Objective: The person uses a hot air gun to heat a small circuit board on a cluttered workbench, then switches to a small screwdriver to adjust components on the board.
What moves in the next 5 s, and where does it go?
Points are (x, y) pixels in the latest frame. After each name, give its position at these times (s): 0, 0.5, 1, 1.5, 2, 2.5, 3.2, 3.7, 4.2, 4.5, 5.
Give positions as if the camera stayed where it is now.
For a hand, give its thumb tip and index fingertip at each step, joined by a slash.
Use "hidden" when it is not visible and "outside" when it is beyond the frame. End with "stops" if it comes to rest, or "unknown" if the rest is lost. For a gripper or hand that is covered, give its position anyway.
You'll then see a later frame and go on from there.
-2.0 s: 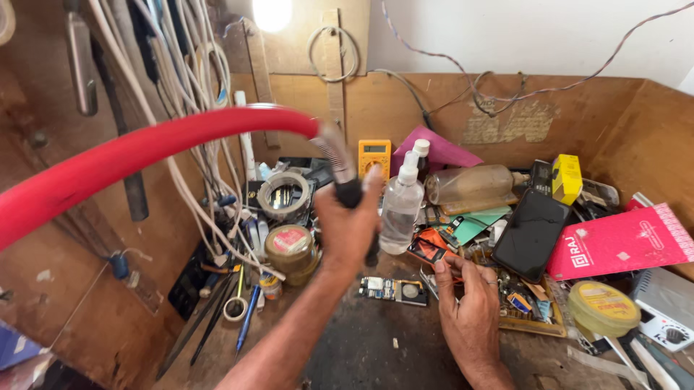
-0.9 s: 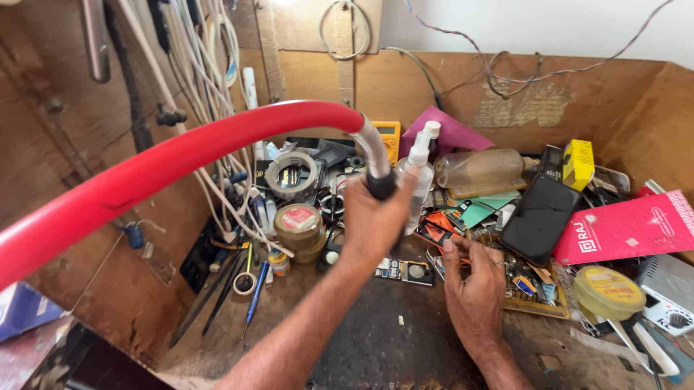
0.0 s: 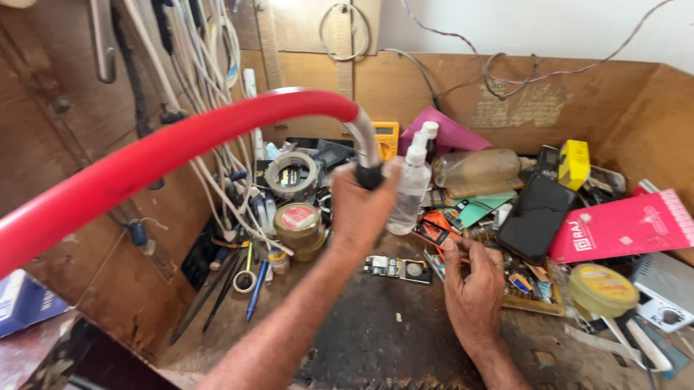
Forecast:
hot air gun with red hose: (369, 180) (365, 186) (359, 189) (345, 186) (337, 187) (335, 192) (340, 191) (350, 187) (382, 195) (377, 193) (367, 192)
small phone circuit board: (398, 269) (398, 269) (398, 269) (389, 270) (386, 267) (383, 267) (384, 268) (394, 271) stops
left hand: (399, 167)/(395, 194) (390, 173)/(381, 201) (386, 173)/(377, 203) (374, 168)/(372, 199) (368, 168)/(364, 200) (364, 171)/(359, 202) (371, 169)/(369, 201) (379, 170)/(378, 199) (405, 178)/(399, 204) stops
right hand: (447, 247)/(457, 246) (446, 247)/(455, 248) (444, 247)/(451, 247) (396, 288)/(387, 262) (394, 291)/(372, 267) (393, 288)/(375, 264) (402, 284)/(379, 257) (427, 262)/(425, 238) (437, 253)/(440, 237) (450, 250)/(453, 235) (451, 248)/(456, 234)

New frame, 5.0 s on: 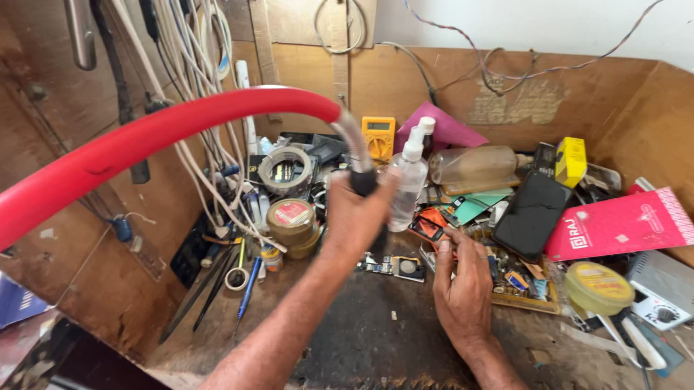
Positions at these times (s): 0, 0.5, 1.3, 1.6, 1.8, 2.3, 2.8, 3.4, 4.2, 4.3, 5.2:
hot air gun with red hose: (364, 185) (355, 176) (348, 179) (351, 182) (354, 182) (349, 180) (349, 170) (345, 176) (363, 178) (351, 182) (358, 186)
left hand: (403, 170)/(395, 199) (390, 165)/(389, 192) (381, 167)/(375, 199) (381, 167)/(374, 198) (385, 170)/(376, 200) (382, 167)/(380, 190) (384, 159)/(385, 183) (380, 160)/(382, 189) (393, 163)/(389, 192) (383, 163)/(384, 193) (398, 170)/(393, 197)

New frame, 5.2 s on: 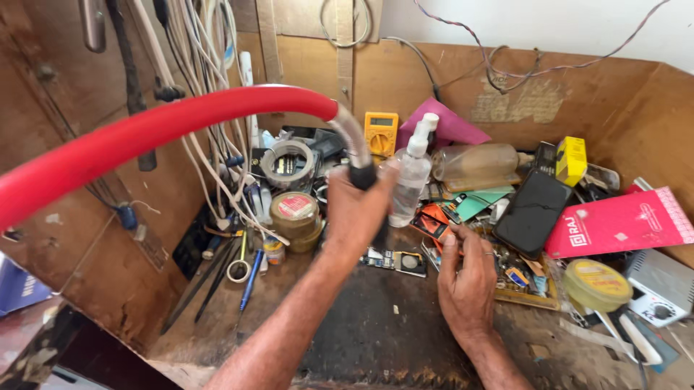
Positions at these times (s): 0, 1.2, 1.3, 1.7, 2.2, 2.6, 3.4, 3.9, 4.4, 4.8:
hot air gun with red hose: (363, 180) (374, 183) (360, 172) (360, 183) (358, 174) (377, 183) (361, 181) (362, 174) (349, 165) (352, 174)
left hand: (404, 165)/(398, 191) (409, 168)/(400, 199) (390, 154)/(389, 188) (400, 165)/(393, 195) (391, 160)/(390, 192) (411, 168)/(403, 196) (398, 166)/(389, 194) (396, 161)/(390, 189) (380, 149)/(378, 184) (383, 160)/(383, 186)

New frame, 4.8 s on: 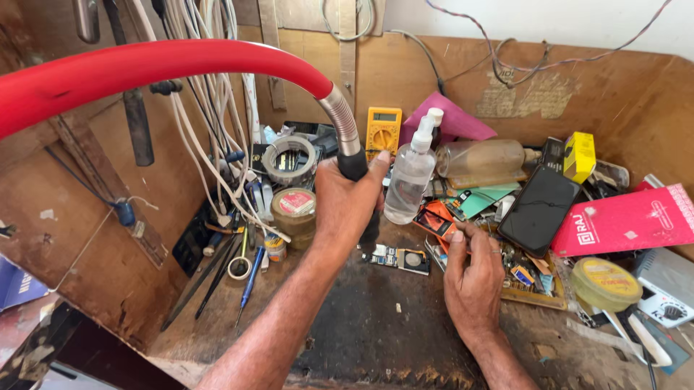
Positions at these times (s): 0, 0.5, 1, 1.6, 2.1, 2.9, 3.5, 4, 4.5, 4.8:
hot air gun with red hose: (352, 168) (367, 171) (362, 164) (362, 171) (354, 163) (379, 169) (374, 150) (368, 147) stops
left hand: (385, 153)/(384, 180) (401, 156)/(391, 183) (400, 150)/(396, 181) (399, 156)/(393, 185) (388, 148)/(387, 175) (410, 158)/(404, 185) (403, 140)/(398, 169) (396, 139)/(395, 167) stops
right hand: (458, 233)/(461, 224) (460, 234)/(463, 224) (461, 232)/(465, 222) (458, 233)/(461, 223) (404, 269)/(415, 247) (430, 231)/(433, 221) (437, 235)/(443, 228) (441, 233)/(446, 226) stops

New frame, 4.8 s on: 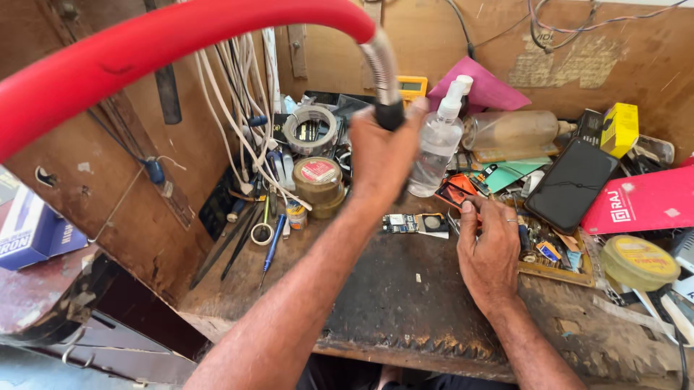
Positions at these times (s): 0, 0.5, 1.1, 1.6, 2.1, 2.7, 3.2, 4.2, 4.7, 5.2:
hot air gun with red hose: (389, 118) (395, 132) (379, 123) (379, 132) (396, 137) (381, 129) (394, 129) (392, 130) (389, 127) (385, 123)
left hand: (419, 106)/(414, 135) (423, 122)/(413, 157) (409, 110)/(403, 143) (410, 118)/(404, 151) (427, 122)/(419, 157) (415, 114)/(413, 147) (424, 116)/(417, 148) (428, 125)/(416, 153) (431, 120)/(422, 152) (425, 116)/(419, 148)

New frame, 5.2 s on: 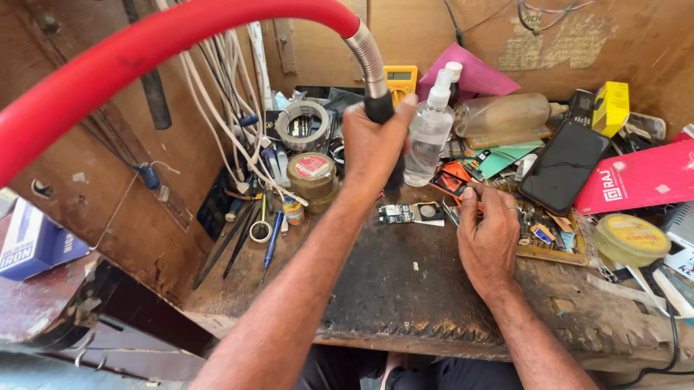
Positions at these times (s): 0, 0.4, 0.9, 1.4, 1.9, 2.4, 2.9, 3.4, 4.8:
hot air gun with red hose: (378, 110) (395, 119) (385, 120) (360, 118) (366, 124) (373, 121) (375, 123) (369, 122) (365, 124)
left hand: (418, 101)/(414, 134) (429, 108)/(420, 138) (427, 105)/(417, 134) (402, 104)/(392, 136) (403, 113)/(397, 139) (410, 109)/(402, 136) (409, 110)/(399, 140) (406, 111)/(402, 139) (402, 113)/(403, 135)

